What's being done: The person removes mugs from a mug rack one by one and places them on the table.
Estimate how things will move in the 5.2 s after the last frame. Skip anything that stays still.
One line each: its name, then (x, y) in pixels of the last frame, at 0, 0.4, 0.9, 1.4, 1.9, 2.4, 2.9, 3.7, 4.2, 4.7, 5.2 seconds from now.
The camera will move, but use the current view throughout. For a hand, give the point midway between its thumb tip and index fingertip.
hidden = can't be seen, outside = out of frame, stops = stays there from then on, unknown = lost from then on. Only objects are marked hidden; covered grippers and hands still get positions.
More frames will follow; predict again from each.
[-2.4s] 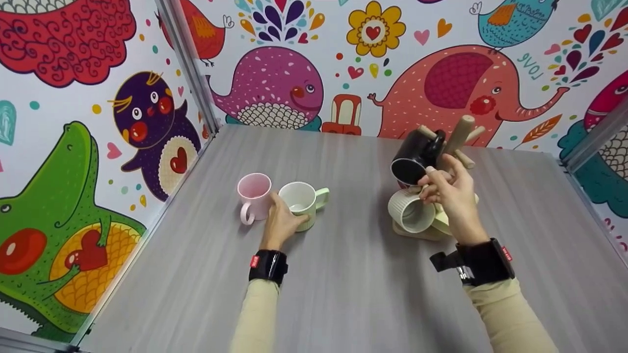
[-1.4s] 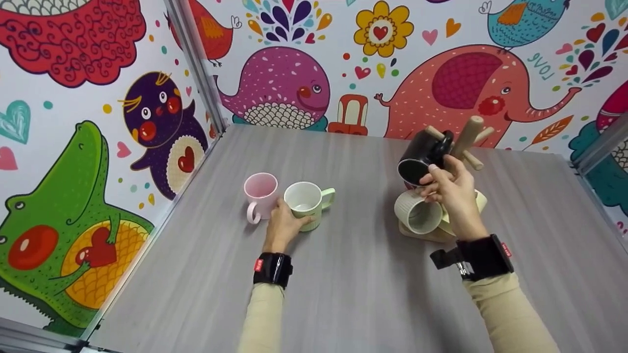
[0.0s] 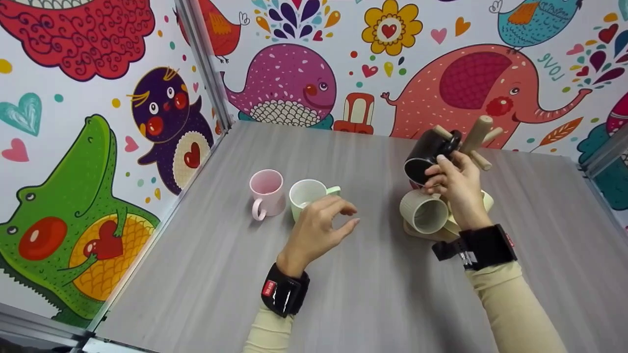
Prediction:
black mug: (429, 157) (429, 157) (429, 157) (427, 156) (427, 152) (428, 147) (427, 140) (423, 135) (413, 147) (427, 162) (427, 179)
left hand: (356, 222) (365, 231) (394, 256) (401, 263) (401, 265) (397, 262) (397, 262) (397, 262) (404, 265) (407, 253) (408, 243)
right hand: (440, 157) (438, 155) (439, 151) (440, 151) (444, 150) (443, 151) (439, 151) (434, 146) (438, 164) (464, 190) (469, 213)

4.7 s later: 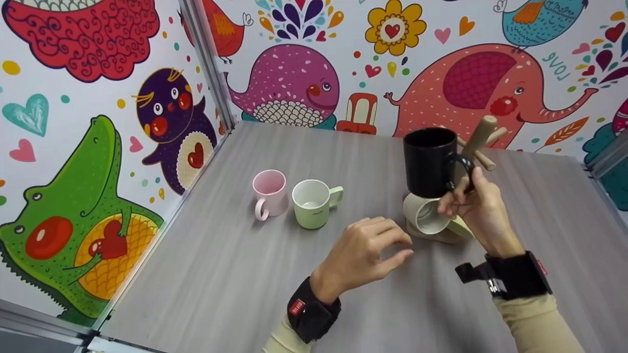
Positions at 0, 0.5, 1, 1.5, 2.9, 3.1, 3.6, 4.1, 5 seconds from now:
black mug: (431, 162) (430, 179) (429, 193) (426, 203) (412, 226) (411, 228) (406, 233) (404, 237) (399, 237)
left hand: (411, 253) (411, 243) (405, 227) (402, 220) (408, 231) (408, 233) (404, 239) (401, 243) (397, 243)
right hand: (468, 190) (473, 213) (475, 232) (475, 242) (463, 262) (460, 264) (448, 267) (443, 269) (431, 260)

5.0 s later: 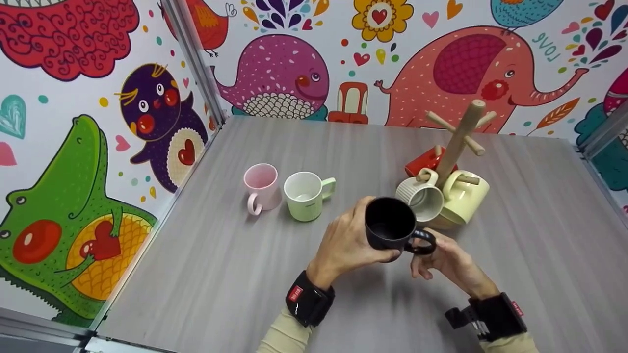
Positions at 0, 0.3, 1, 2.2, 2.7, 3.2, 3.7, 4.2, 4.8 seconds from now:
black mug: (391, 226) (389, 228) (369, 222) (330, 218) (308, 214) (285, 208) (266, 208) (238, 200) (214, 196)
left hand: (389, 232) (386, 234) (367, 227) (329, 221) (307, 218) (283, 212) (265, 211) (235, 205) (211, 201)
right hand: (422, 247) (429, 236) (468, 217) (486, 213) (480, 211) (476, 209) (473, 211) (467, 211) (460, 209)

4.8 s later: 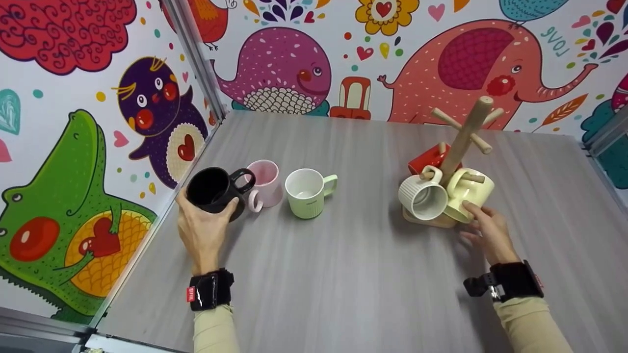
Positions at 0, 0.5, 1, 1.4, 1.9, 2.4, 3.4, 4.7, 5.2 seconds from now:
pale yellow mug: (468, 194) (468, 194) (468, 194) (468, 194) (468, 194) (468, 194) (468, 194) (479, 194) (481, 192)
left hand: (211, 198) (204, 195) (199, 197) (200, 198) (199, 196) (201, 196) (200, 195) (211, 185) (229, 191)

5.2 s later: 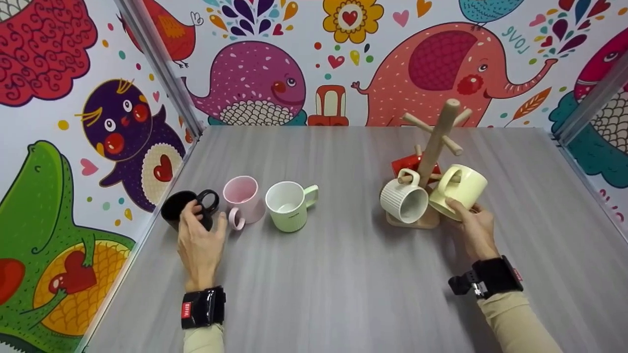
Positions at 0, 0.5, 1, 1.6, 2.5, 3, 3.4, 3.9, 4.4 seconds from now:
pale yellow mug: (459, 191) (467, 191) (475, 193) (484, 194) (470, 194) (456, 194) (446, 196) (437, 197) (428, 199)
left hand: (207, 212) (232, 210) (252, 209) (268, 211) (300, 211) (332, 213) (350, 216) (362, 219) (371, 222)
right hand: (453, 203) (460, 202) (468, 206) (479, 208) (465, 209) (453, 209) (442, 212) (434, 214) (427, 216)

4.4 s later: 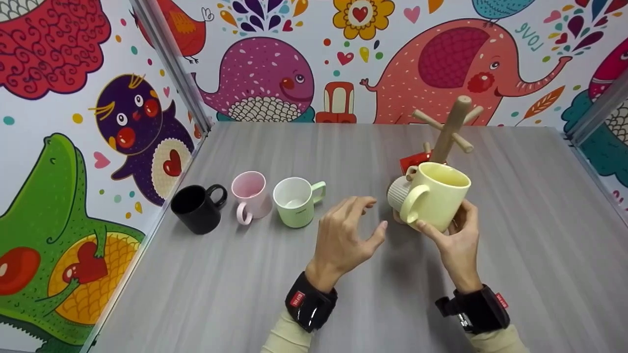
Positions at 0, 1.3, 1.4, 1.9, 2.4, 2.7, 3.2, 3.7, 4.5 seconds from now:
pale yellow mug: (437, 197) (416, 210) (415, 210) (408, 213) (409, 212) (409, 213) (408, 213) (408, 212) (383, 203)
left hand: (379, 218) (386, 232) (386, 233) (384, 234) (388, 235) (387, 240) (385, 240) (386, 239) (361, 228)
right hand: (435, 214) (417, 229) (416, 229) (409, 233) (409, 232) (411, 232) (408, 232) (409, 230) (422, 219)

